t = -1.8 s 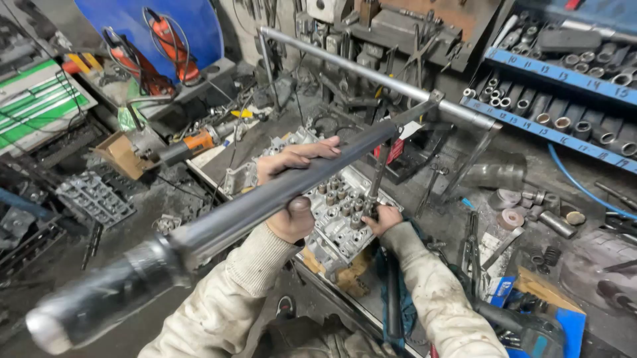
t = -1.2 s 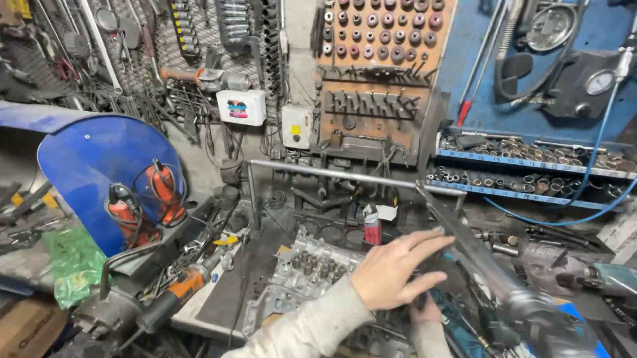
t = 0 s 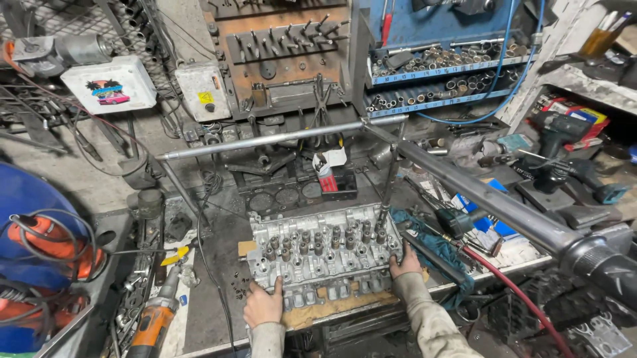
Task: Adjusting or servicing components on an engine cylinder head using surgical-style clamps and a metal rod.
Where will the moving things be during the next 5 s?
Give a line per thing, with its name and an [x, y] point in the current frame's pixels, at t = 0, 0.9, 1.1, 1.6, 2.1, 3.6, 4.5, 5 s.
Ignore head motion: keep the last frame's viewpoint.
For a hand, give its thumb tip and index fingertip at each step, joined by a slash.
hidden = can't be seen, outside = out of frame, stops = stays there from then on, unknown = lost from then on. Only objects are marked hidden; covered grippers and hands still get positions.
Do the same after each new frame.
long steel valve spring compressor lever: [473, 191] [473, 191] [469, 204] [510, 173] [489, 144] [475, 122] [411, 159] [419, 149]
aluminium engine cylinder head: [323, 254] [315, 263] stops
long surgical forceps: [358, 185] [358, 185] [358, 185] [358, 185] [358, 185] [403, 207] [409, 207] [390, 209]
left hand: [279, 280]/[252, 286] [369, 196]/[364, 180] [407, 189]/[424, 162] [459, 173]/[460, 183] [470, 163]/[464, 182] [489, 147]/[453, 147] [410, 182]/[380, 155] [421, 179]/[396, 144]
right hand: [391, 256]/[407, 238] [378, 224]/[376, 225] [385, 223]/[381, 222] [373, 205]/[383, 200] [370, 207]/[368, 200] [386, 217]/[382, 218] [388, 216]/[383, 220] [382, 222]/[379, 228]

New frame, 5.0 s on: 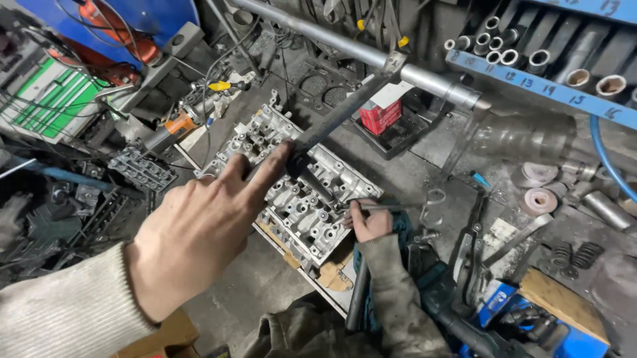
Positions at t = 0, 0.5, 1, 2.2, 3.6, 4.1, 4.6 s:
long steel valve spring compressor lever: [261, 177] [263, 177] [257, 186] [265, 190] [263, 197] [259, 196] [266, 189]
long surgical forceps: [396, 207] [408, 203] [349, 151] [334, 169] [386, 211] [392, 199] [393, 226]
left hand: [230, 211]/[279, 142] [223, 199]/[277, 148] [187, 243]/[244, 185] [264, 279]/[300, 234] [286, 294]/[301, 249] [283, 299]/[301, 249] [291, 302]/[301, 250]
right hand: [354, 208]/[350, 210] [365, 194]/[363, 200] [339, 176]/[350, 174] [325, 192]/[335, 190] [352, 212]/[351, 214] [357, 213]/[355, 211] [350, 216]/[351, 214]

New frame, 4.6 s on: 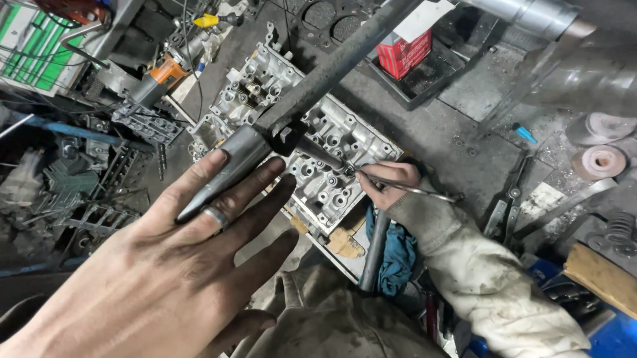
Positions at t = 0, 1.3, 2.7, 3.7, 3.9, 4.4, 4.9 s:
long steel valve spring compressor lever: [244, 154] [308, 60] [308, 60] [308, 60] hidden hidden hidden
long surgical forceps: [408, 187] [518, 277] hidden [201, 153] [219, 139] [216, 135] [200, 141]
left hand: [269, 316]/[285, 242] [292, 316]/[255, 277] outside [155, 119]/[156, 122] [195, 107]/[199, 107] [219, 97]/[226, 87] [178, 89]/[186, 102]
right hand: [357, 176]/[358, 172] [451, 256]/[427, 226] unknown

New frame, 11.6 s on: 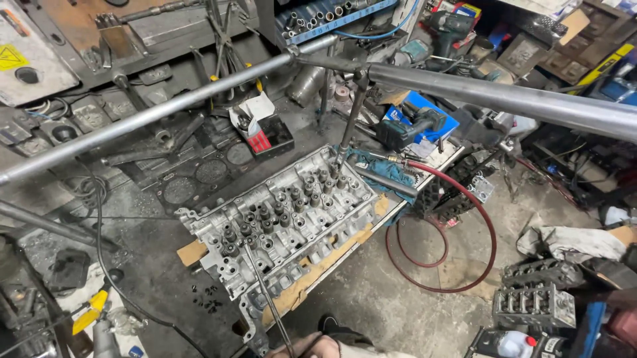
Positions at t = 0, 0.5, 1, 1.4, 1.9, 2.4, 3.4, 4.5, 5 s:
long steel valve spring compressor lever: [448, 87] [448, 87] [448, 87] [448, 87] [448, 87] [448, 87] [448, 87] [354, 120] [344, 138]
long surgical forceps: hidden hidden [307, 311] [365, 313] [497, 303] [504, 211] [345, 116] [330, 77] [334, 105]

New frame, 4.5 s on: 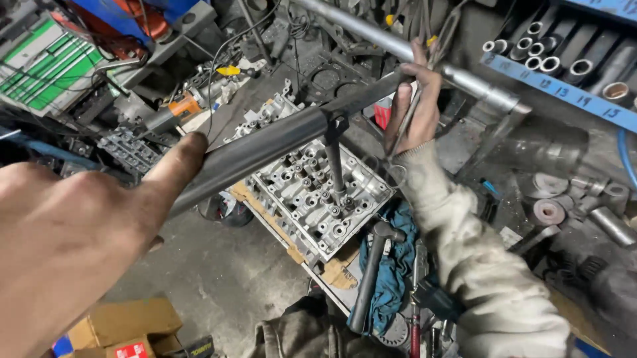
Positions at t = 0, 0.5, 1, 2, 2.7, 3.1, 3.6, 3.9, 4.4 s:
long steel valve spring compressor lever: [269, 142] [259, 142] [263, 147] [272, 159] [273, 167] [273, 170] [281, 144] [296, 133] [293, 142]
long surgical forceps: [405, 124] [414, 166] [353, 197] [357, 200] [401, 227] [391, 242] [388, 237] [397, 228] [394, 229]
left hand: [121, 217]/[182, 144] [145, 230]/[178, 155] [149, 270]/[181, 168] [149, 289]/[186, 177] [201, 236]/[227, 178] [216, 267]/[231, 188] [240, 200]/[291, 154] [268, 160]/[338, 124] [259, 160]/[326, 132]
right hand: [407, 86]/[406, 69] [389, 169]/[397, 157] [332, 201]/[344, 188] [338, 196]/[350, 189] [377, 211]/[368, 204] [371, 219]/[363, 210] [367, 215]/[363, 203] [372, 207]/[368, 201] [367, 210]/[362, 204]

